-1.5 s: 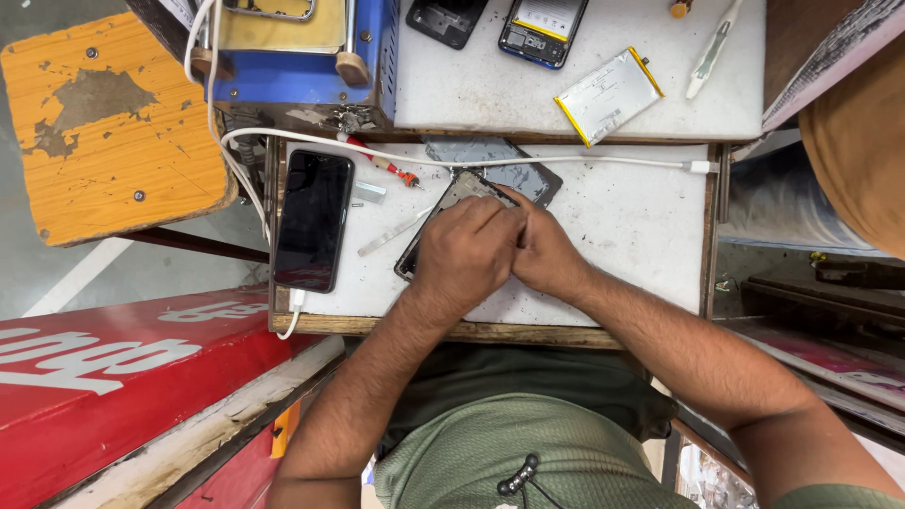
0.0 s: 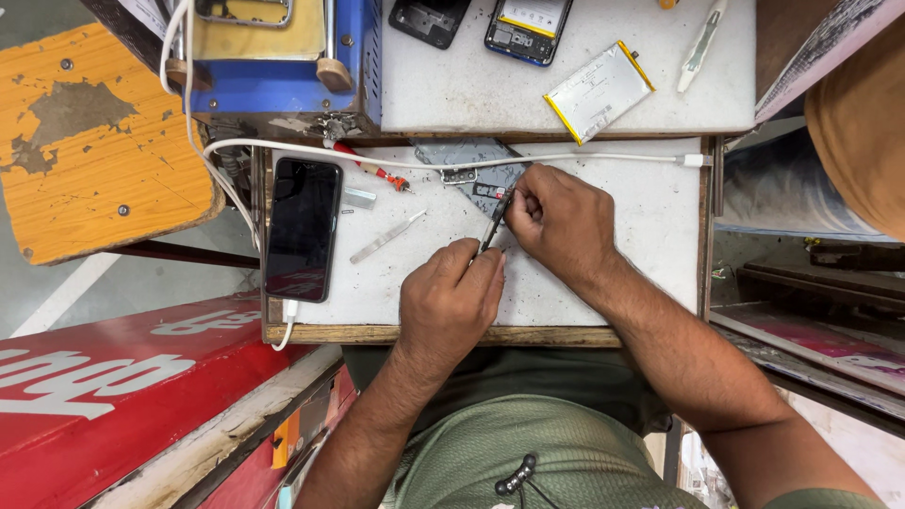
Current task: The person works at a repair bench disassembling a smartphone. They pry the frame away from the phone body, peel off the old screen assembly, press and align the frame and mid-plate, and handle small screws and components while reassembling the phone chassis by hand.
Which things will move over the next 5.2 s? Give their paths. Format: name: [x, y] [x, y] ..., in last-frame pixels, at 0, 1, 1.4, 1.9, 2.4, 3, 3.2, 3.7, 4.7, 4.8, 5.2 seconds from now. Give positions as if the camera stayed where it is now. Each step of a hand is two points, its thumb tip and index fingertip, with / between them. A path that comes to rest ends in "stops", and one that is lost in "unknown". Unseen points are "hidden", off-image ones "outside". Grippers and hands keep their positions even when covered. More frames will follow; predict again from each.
grey and black phone mid-frame: [491, 235] [462, 239] [498, 236] [514, 239] [511, 228] [455, 243] [453, 245] [467, 256] [427, 182] [425, 187] [430, 174]
left hand: [501, 263]/[491, 253] [466, 254]/[454, 247] [507, 258]/[494, 255] [522, 269]/[519, 262] [516, 252]/[507, 250] [456, 239]/[450, 231] [449, 237]/[445, 234] [462, 248]/[457, 246] [449, 225]/[447, 219] stops
right hand: [519, 193]/[529, 198] [504, 203]/[502, 185] [530, 197]/[525, 195] [535, 200]/[532, 200] [540, 193]/[542, 201] [526, 216]/[535, 227] [505, 233]/[516, 238] [520, 199]/[508, 195] [500, 225]/[484, 173] [505, 218]/[485, 185] [521, 191]/[493, 190]

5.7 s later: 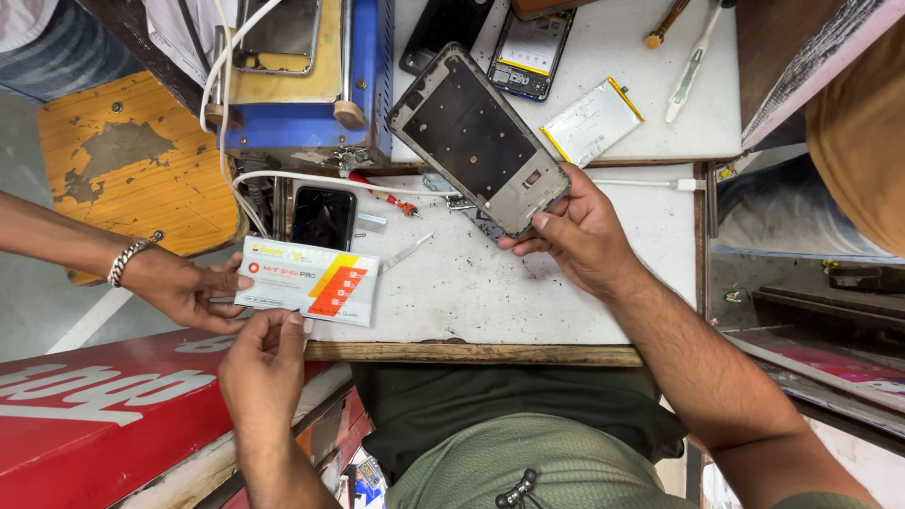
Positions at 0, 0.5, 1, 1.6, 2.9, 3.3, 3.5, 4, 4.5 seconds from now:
grey and black phone mid-frame: [478, 140] [457, 180] [430, 283] [425, 324] [463, 184] [473, 248] [452, 260] [455, 175] [427, 207]
white and orange product box: [307, 281] [311, 275] [318, 267] [431, 255] [487, 284] [507, 135] [554, 37] [559, 10] [559, 10]
left hand: [294, 316]/[291, 315] [277, 297]/[268, 297] [270, 288]/[269, 290] [365, 295]/[363, 290] [428, 288]/[425, 281] [437, 143]/[436, 144] [495, 9]/[493, 11] [444, 225]/[440, 216] [461, 225]/[442, 168]
right hand: [539, 216]/[529, 167] [548, 202]/[513, 186] [524, 236]/[487, 237] [503, 257]/[471, 264] [553, 179]/[519, 173] [555, 195]/[511, 199] [535, 201]/[496, 206] [550, 182]/[510, 170] [507, 222]/[475, 201]

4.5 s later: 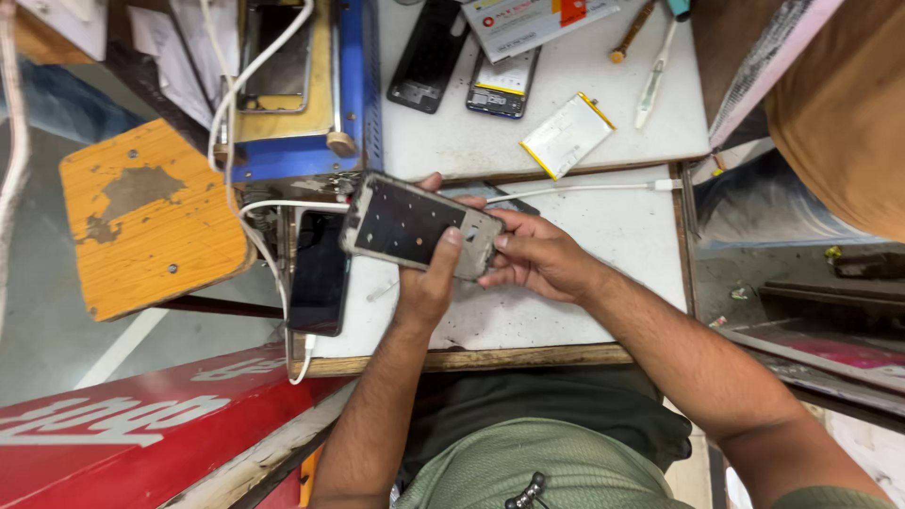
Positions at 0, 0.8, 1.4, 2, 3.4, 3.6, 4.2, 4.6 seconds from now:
grey and black phone mid-frame: [421, 228] [424, 236] [431, 240] [460, 248] [457, 246] [427, 237] [431, 244] [447, 246]
left hand: [454, 241]/[433, 190] [451, 243]/[442, 193] [458, 249]/[452, 200] [479, 250]/[477, 213] [471, 249]/[470, 214] [454, 243]/[440, 204] [462, 250]/[449, 208] [474, 254]/[475, 216]
right hand: [498, 236]/[468, 218] [510, 233]/[489, 244] [517, 236]/[500, 259] [505, 244]/[512, 236] [514, 250]/[520, 254] [517, 273]/[520, 273] [503, 248]/[498, 232] [509, 251]/[505, 240]

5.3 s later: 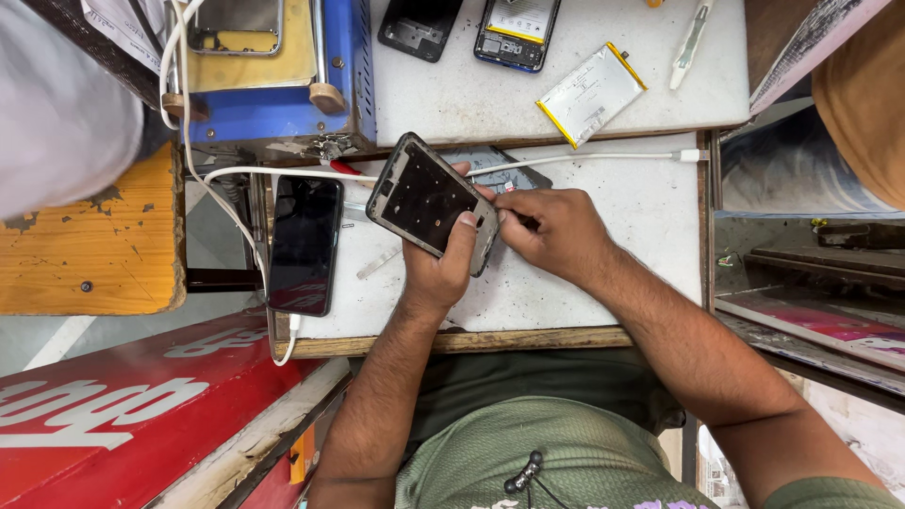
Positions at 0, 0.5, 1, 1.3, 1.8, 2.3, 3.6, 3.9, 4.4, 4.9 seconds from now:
grey and black phone mid-frame: [433, 202] [467, 203] [432, 196] [430, 194] [453, 194] [445, 195] [436, 198] [429, 204] [456, 206] [496, 218]
left hand: [467, 218]/[467, 175] [517, 236]/[500, 211] [484, 216]/[472, 185] [478, 215]/[469, 177] [497, 224]/[487, 190] [490, 219]/[476, 179] [480, 222]/[473, 186] [469, 222]/[455, 167] [485, 251]/[463, 181] [349, 243]/[342, 227]
right hand: [501, 218]/[495, 202] [501, 227]/[504, 211] [509, 215]/[515, 213] [502, 221]/[502, 214] [492, 224]/[501, 210] [503, 218]/[512, 216] [498, 212]/[500, 205] [498, 211]/[493, 208] [535, 171]/[525, 173] [543, 192]/[545, 177]

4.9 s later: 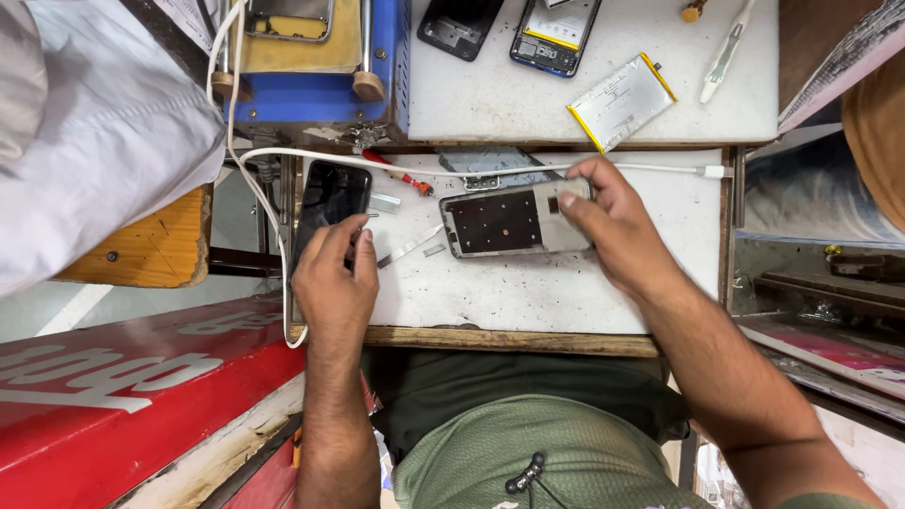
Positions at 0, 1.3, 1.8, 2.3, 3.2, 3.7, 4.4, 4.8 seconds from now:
grey and black phone mid-frame: [516, 222] [508, 293] [509, 300] [508, 296] [511, 295] [507, 289] [506, 219] [513, 233]
left hand: [369, 236]/[364, 219] [477, 232]/[479, 224] [484, 238]/[483, 234] [487, 238]/[489, 236] [503, 253]/[503, 250] [499, 254]/[502, 245] [506, 215]/[501, 211] [519, 234]/[510, 226]
right hand: [565, 199]/[568, 185] [550, 331]/[510, 326] [534, 345]/[516, 329] [532, 343]/[515, 324] [533, 339]/[516, 324] [539, 333]/[521, 315] [555, 198]/[541, 181] [550, 209]/[543, 192]

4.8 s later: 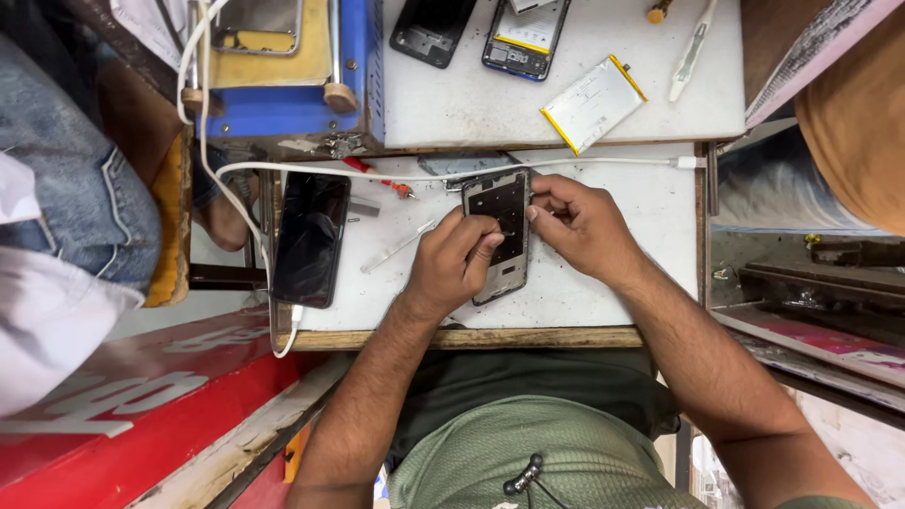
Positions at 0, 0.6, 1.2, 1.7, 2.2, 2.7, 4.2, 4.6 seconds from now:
grey and black phone mid-frame: [496, 235] [503, 236] [502, 234] [507, 236] [504, 237] [504, 237] [512, 229] [472, 238]
left hand: [501, 236]/[493, 229] [508, 241]/[500, 231] [510, 241]/[500, 230] [513, 242]/[503, 231] [511, 243]/[501, 231] [511, 243]/[500, 231] [524, 255]/[521, 245] [488, 246]/[479, 237]
right hand: [531, 210]/[524, 193] [537, 204]/[533, 201] [536, 204]/[533, 200] [539, 225]/[533, 203] [535, 238]/[528, 206] [538, 237]/[528, 201] [528, 246]/[534, 233] [530, 232]/[530, 218]

